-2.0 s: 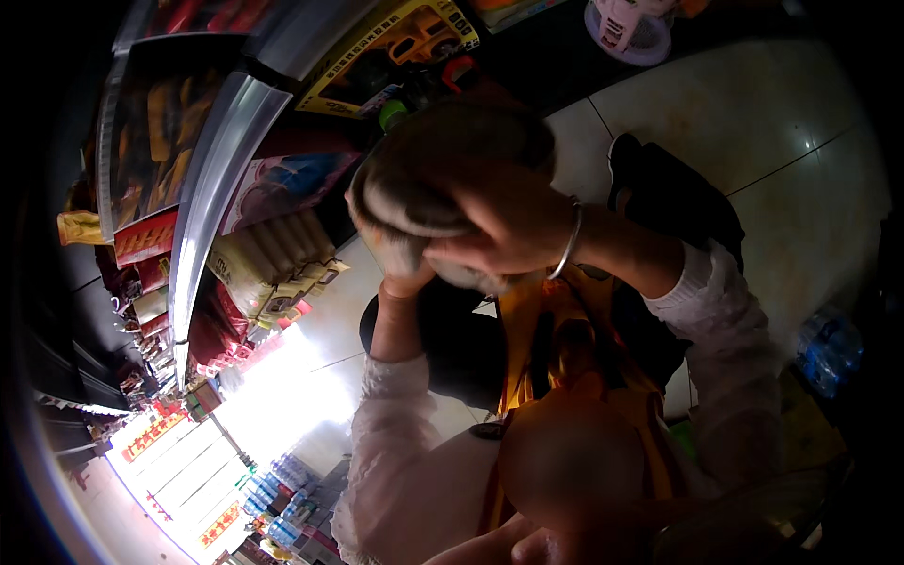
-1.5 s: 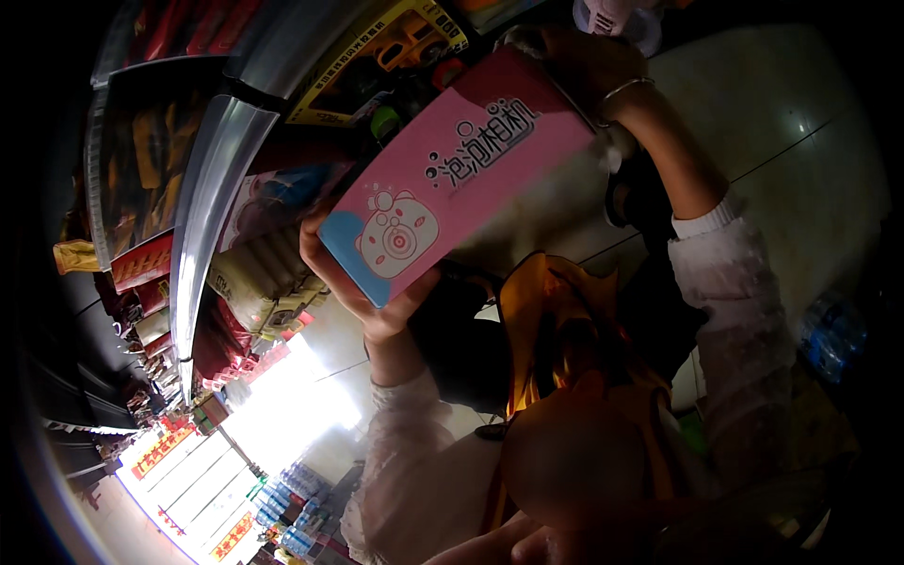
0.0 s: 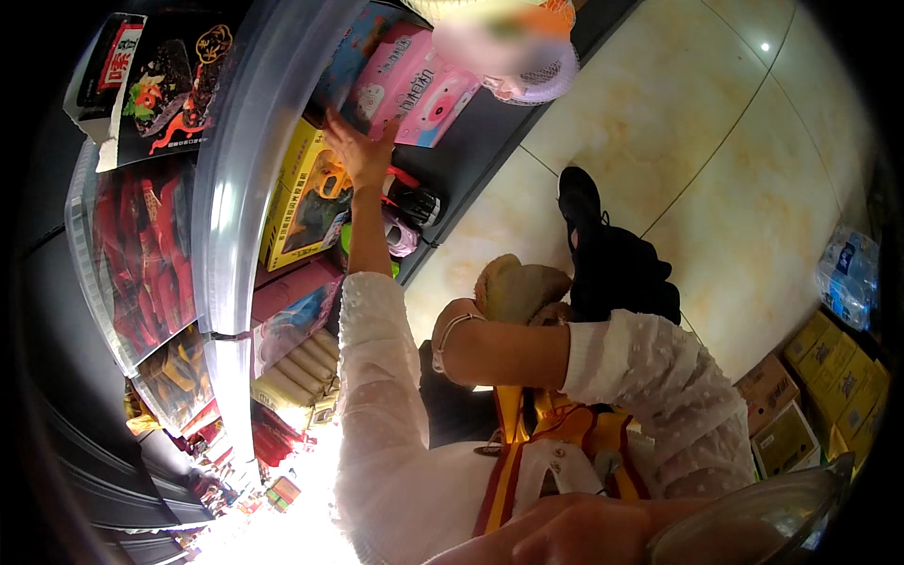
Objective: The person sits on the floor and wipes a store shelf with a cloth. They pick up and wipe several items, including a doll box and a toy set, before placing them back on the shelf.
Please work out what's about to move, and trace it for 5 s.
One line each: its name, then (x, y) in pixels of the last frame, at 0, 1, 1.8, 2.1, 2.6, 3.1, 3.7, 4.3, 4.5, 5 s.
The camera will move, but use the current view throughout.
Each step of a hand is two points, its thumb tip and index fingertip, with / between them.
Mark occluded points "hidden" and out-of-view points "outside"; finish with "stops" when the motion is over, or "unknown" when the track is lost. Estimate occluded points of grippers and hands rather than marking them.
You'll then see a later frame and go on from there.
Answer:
beige cleaning cloth: (520, 290) (503, 285) (305, 266) (300, 238) (303, 232) (285, 260) (324, 161) (414, 179) (300, 284) outside
pink bubble camera box: (417, 88) (402, 110) stops
left hand: (395, 122)/(334, 103) (325, 205)/(281, 201) (257, 269)/(258, 244) (250, 205)/(238, 196) (272, 217)/(245, 221) (262, 244)/(234, 257) (296, 152)/(264, 141) (399, 214)/(369, 167) (323, 299)/(233, 290) outside
right hand: (451, 388)/(451, 369) (455, 351)/(455, 341) (375, 312)/(376, 290) (390, 321)/(391, 312) (390, 319)/(390, 314) (396, 335)/(396, 331) (442, 326)/(442, 309) (439, 323)/(435, 307) (421, 304)/(417, 287) (449, 319)/(446, 307)

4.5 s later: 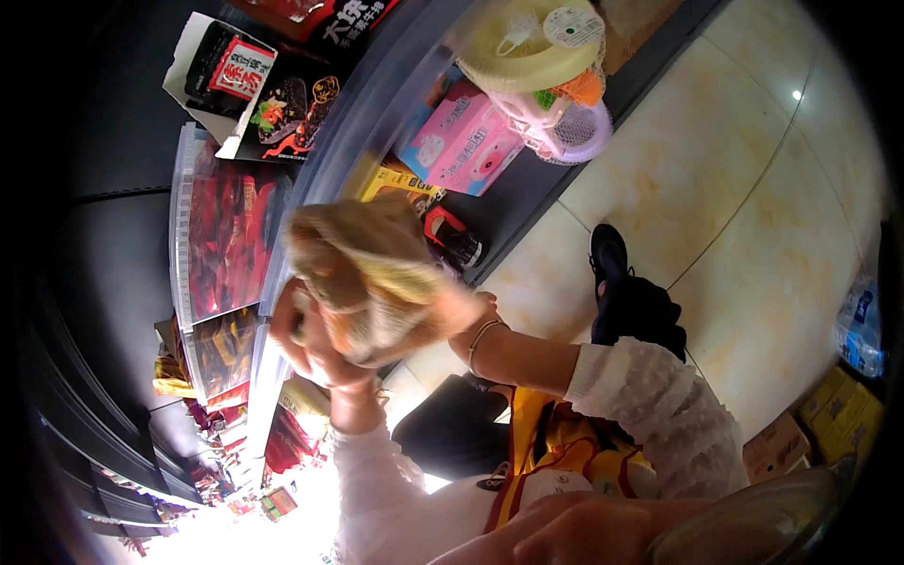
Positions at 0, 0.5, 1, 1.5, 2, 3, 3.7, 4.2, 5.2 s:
beige cleaning cloth: (370, 280) (477, 33) (384, 158) (374, 338) (456, 231) (460, 235) (460, 241) (459, 236) (516, 131)
black snack display box: (254, 88) (254, 88) (254, 88) (254, 88) (224, 82) (223, 81) (207, 88) (226, 84) (244, 140)
left hand: (384, 296)/(318, 273) (443, 64)/(412, 8) (367, 198)/(317, 140) (370, 354)/(331, 311) (297, 105)/(257, 87) (359, 15)/(325, 16) (355, 15)/outside (306, 77)/(269, 82) (397, 329)/(393, 323)
right hand: (455, 334)/(454, 319) (478, 350)/(478, 339) (481, 336)/(484, 332) (361, 316)/(345, 271) (463, 152)/(420, 147) (462, 152)/(413, 155) (458, 163)/(409, 153) (452, 166)/(411, 155) (533, 77)/(525, 51)

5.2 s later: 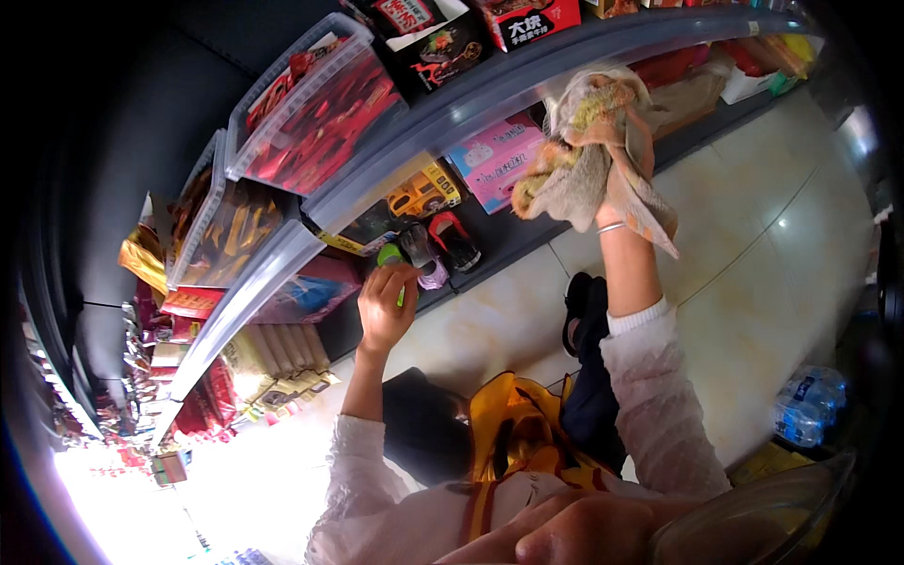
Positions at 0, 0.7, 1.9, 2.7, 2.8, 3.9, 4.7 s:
beige cleaning cloth: (593, 148) (360, 225) (435, 188) (383, 246) (394, 240) (290, 274) (371, 305)
left hand: (414, 281)/(415, 272) (444, 329)/(445, 320) (461, 328)/(457, 313) (459, 327)/(455, 312) (460, 327)/(456, 311) (468, 331)/(464, 319) (333, 297)/(362, 269)
right hand: (623, 118)/(619, 101) (388, 239)/(352, 201) (458, 190)/(415, 157) (403, 235)/(363, 215) (408, 228)/(366, 207) (292, 259)/(263, 250) (292, 325)/(263, 298)

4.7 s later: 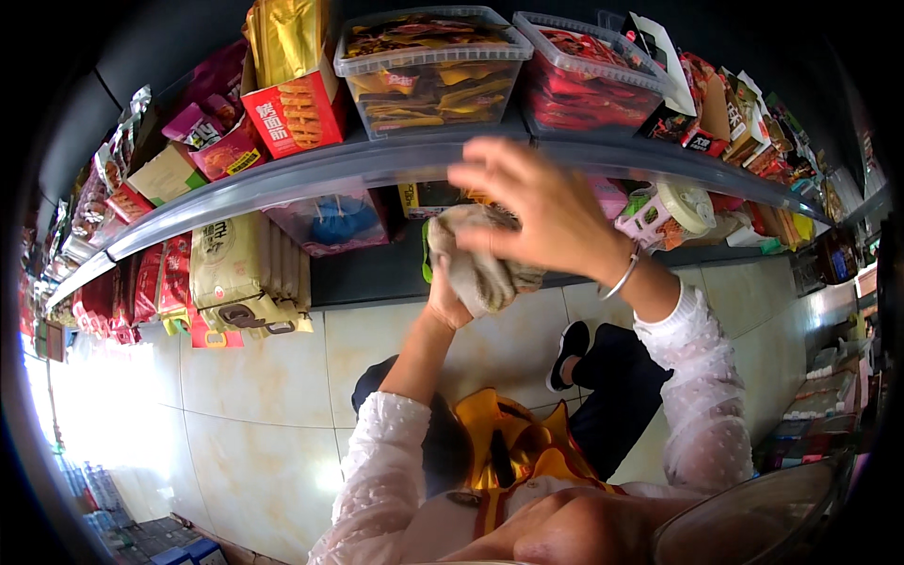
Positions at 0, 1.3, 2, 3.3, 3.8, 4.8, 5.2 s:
beige cleaning cloth: (480, 257) (465, 265) (462, 262) (492, 292) (530, 269) (417, 241) (427, 161)
black snack display box: (664, 85) (664, 85) (664, 94) (660, 110) stops
clear tub of red snack packets: (590, 78) (566, 71) (588, 82) stops
left hand: (437, 229)/(490, 220) (509, 277)/(510, 240) (502, 284)/(496, 236) (460, 253)/(470, 249) (475, 270)/(477, 262) (331, 248)/(387, 195) (449, 179)/(452, 157)
right hand: (470, 223)/(465, 173) (558, 77)/(588, 62) (642, 113)/(666, 89) (514, 291)/(505, 269) (565, 247)/(554, 266) (577, 243)/(570, 248) (558, 252)/(555, 254)

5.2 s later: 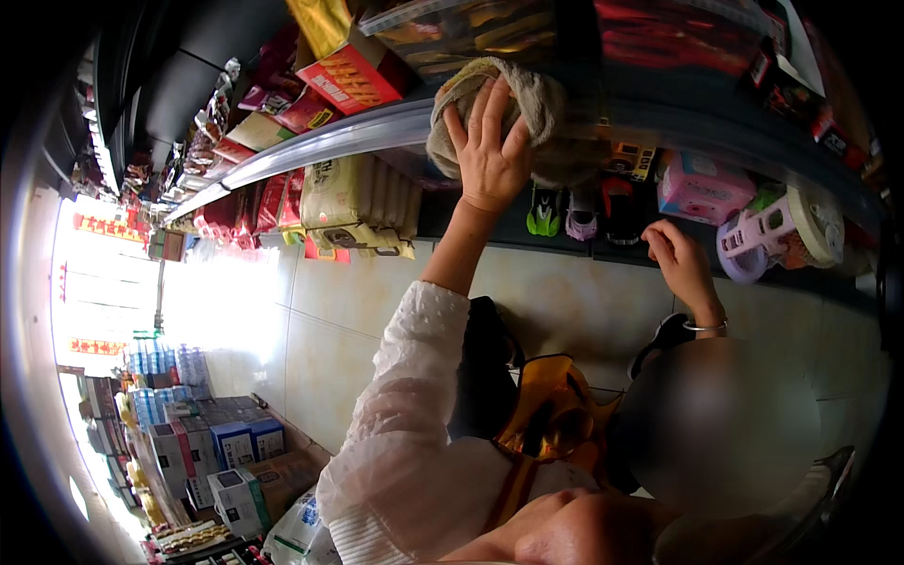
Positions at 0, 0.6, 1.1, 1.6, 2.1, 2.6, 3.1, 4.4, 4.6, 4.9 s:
beige cleaning cloth: (497, 116) (374, 160) (556, 160) (652, 211) (669, 258) (662, 253) (663, 251) (757, 218) (694, 142) (613, 169)
clear tub of gold snack packets: (459, 31) (459, 31) (459, 31) (459, 31) (448, 7) (450, 8) outside (471, 19) stops
left hand: (527, 135)/(523, 112) (387, 142)/(370, 124) (532, 119)/(541, 92) (639, 229)/(654, 204) outside outside outside (569, 216)/(573, 213) (564, 222)/(569, 220) (543, 220)/(550, 218)
right hand: (652, 235)/(649, 236) (637, 241)/(638, 242) (626, 255)/(628, 255) (633, 248)/(637, 186) (689, 221)/(664, 204) (679, 226)/(656, 212) (674, 224)/(649, 208) (779, 168)/(798, 173) (657, 153)/(683, 122) (646, 167)/(644, 122)

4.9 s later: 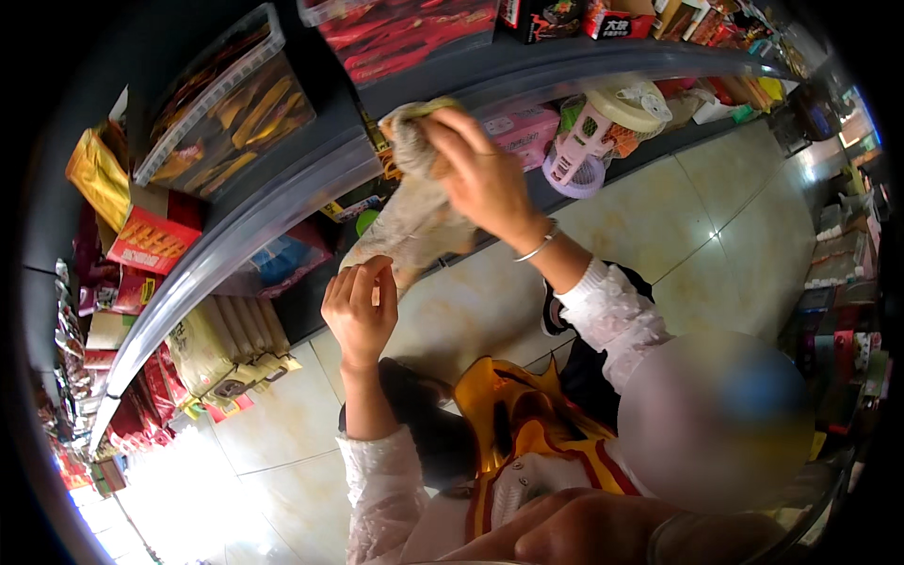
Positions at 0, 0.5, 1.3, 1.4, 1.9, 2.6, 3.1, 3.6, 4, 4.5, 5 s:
beige cleaning cloth: (417, 184) (511, 139) (561, 134) (590, 121) (619, 132) (414, 209) (389, 241) (391, 243) (408, 267) (389, 321) (376, 303)
clear tub of red snack packets: (405, 35) (405, 35) (405, 35) (405, 35) (405, 35) (405, 35) (405, 35) (405, 35) (405, 35) (405, 35) (388, 10)
left hand: (382, 267)/(386, 263) (388, 273)/(389, 269) (386, 272)/(389, 271) (384, 274)/(386, 273) (383, 285)/(383, 281) (445, 275)/(406, 249) (385, 273)/(382, 250) (375, 260)/(373, 238) (390, 257)/(420, 246) (332, 316)/(376, 261) (338, 301)/(377, 256)
right hand: (446, 162)/(424, 123) (514, 70)/(513, 46) (569, 76)/(570, 44) (603, 72)/(607, 43) (637, 59)/(639, 37) (435, 204)/(431, 146) (588, 170)/(582, 169) (593, 127)/(591, 130) (489, 259)/(474, 173) (443, 250)/(424, 226) (355, 23)/outside

